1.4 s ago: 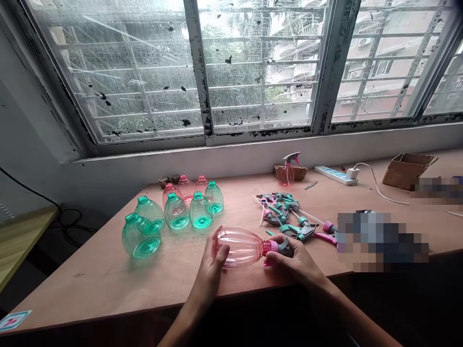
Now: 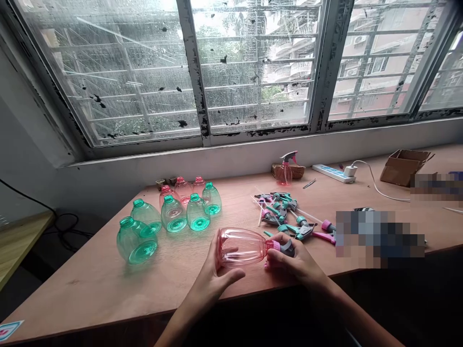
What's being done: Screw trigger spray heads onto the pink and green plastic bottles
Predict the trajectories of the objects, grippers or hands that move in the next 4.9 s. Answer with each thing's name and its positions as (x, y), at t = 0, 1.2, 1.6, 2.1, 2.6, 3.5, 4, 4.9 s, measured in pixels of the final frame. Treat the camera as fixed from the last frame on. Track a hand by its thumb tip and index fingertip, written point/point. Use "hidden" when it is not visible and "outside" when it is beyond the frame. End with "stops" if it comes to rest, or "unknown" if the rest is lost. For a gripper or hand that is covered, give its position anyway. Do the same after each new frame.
left hand: (241, 266)/(222, 228) (228, 251)/(225, 232) (233, 259)/(221, 228) (242, 270)/(221, 229) (242, 268)/(221, 226) (237, 264)/(222, 231) (242, 272)/(222, 229) (238, 270)/(228, 234)

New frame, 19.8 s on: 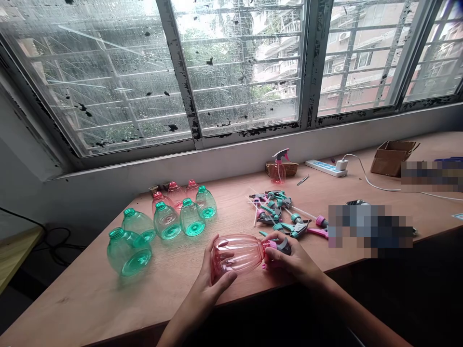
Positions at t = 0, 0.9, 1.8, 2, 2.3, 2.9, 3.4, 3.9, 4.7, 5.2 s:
left hand: (231, 268)/(218, 236) (232, 270)/(217, 236) (232, 271)/(216, 234) (236, 274)/(215, 232) (235, 272)/(212, 233) (236, 272)/(215, 232) (234, 270)/(214, 232) (226, 259)/(217, 234) (233, 269)/(214, 232) (232, 269)/(213, 233)
right hand: (267, 250)/(266, 246) (267, 249)/(266, 245) (267, 252)/(265, 246) (268, 249)/(267, 245) (267, 251)/(265, 246) (267, 251)/(265, 245) (266, 250)/(264, 245) (263, 261)/(264, 250) (264, 252)/(263, 256) (265, 251)/(263, 253)

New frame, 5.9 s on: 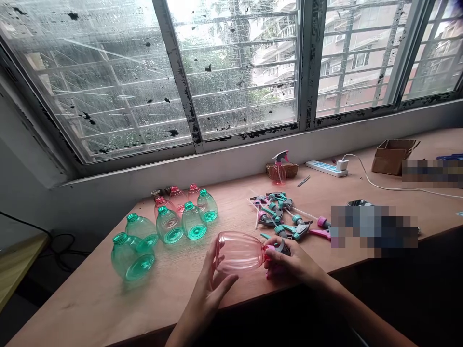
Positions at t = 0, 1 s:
pink translucent plastic bottle: (239, 253) (228, 289)
grey and pink trigger spray head: (279, 253) (279, 288)
left hand: (233, 272)/(219, 238) (206, 265)/(216, 253)
right hand: (267, 253)/(266, 253) (266, 272)/(266, 284)

